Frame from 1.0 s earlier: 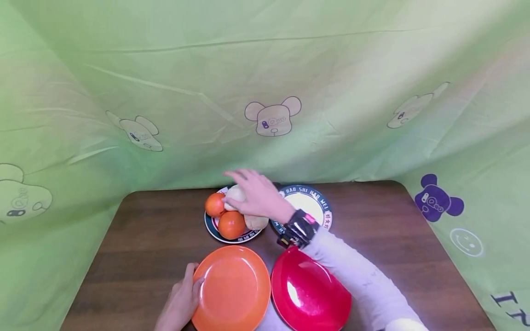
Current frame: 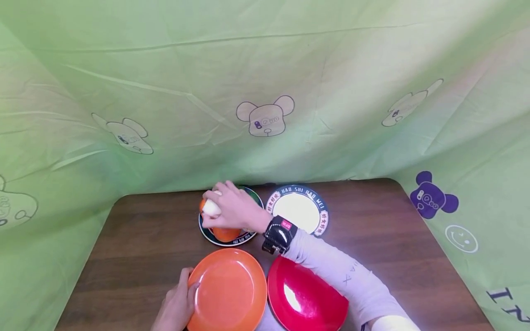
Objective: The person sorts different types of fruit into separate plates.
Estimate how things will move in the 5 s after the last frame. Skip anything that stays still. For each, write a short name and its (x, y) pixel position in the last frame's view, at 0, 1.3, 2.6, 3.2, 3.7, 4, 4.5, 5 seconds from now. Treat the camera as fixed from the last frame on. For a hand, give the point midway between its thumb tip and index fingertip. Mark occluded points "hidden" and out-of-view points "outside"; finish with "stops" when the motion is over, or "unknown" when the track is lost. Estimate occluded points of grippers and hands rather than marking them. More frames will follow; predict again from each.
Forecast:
white steamed bun: (214, 207) (207, 299) (228, 318) stops
white steamed bun: (251, 221) (251, 221) (246, 219) (246, 220) (232, 227) (219, 260) (219, 275) (219, 272)
right hand: (201, 213) (192, 320) (238, 225) (237, 225) (220, 236) (209, 272) (204, 290) (207, 289)

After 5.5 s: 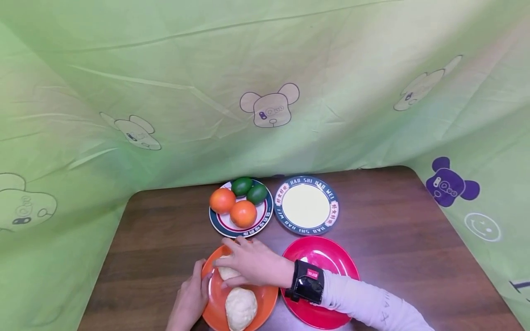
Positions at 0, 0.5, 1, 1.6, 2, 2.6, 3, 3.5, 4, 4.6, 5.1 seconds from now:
orange: (243, 214) (243, 214) (243, 214) (243, 214) (243, 214) (250, 216) (250, 217) (302, 237) (338, 284) (334, 295) (331, 284)
left hand: (207, 274) (206, 275) (206, 275) (208, 236) (250, 201) (259, 217) (259, 216) (311, 234) (345, 297) (340, 313) (338, 267)
right hand: (216, 281) (298, 236) (344, 271) (345, 273) (347, 276) stops

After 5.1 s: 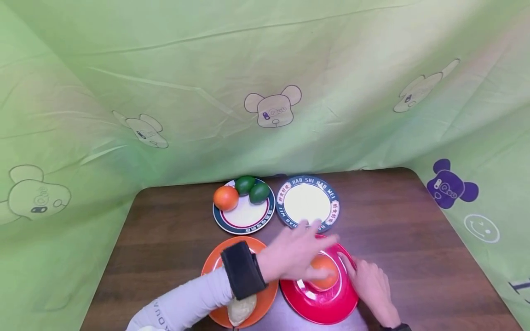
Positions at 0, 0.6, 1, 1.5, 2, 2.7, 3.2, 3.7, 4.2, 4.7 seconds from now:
orange: (226, 198) (230, 197) (232, 197) (234, 199) (263, 194) (307, 257) (307, 269) (307, 269) (301, 263) (301, 263)
left hand: (336, 263) (247, 180) (236, 195) (236, 200) (267, 194) (315, 261) (316, 277) (318, 276) (311, 251) (279, 209)
right hand: (349, 274) (348, 273) (347, 273) (349, 272) (348, 271) (348, 272) (352, 271) (351, 268) (352, 254) (335, 195)

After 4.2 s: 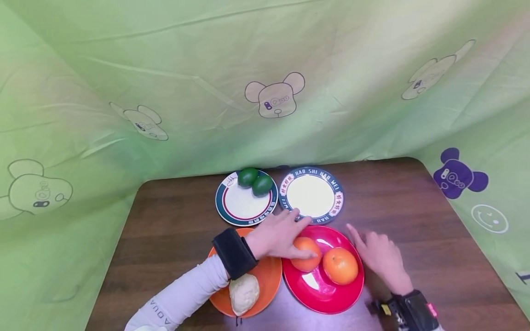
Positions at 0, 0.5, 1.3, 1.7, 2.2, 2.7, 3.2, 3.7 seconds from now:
green lime: (263, 185) (263, 185) hidden hidden (295, 176) (299, 183) (303, 189) (307, 196)
left hand: (315, 242) (282, 201) (275, 183) (273, 184) (300, 176) (323, 196) (324, 199) (309, 157)
right hand: (356, 245) (338, 186) stops

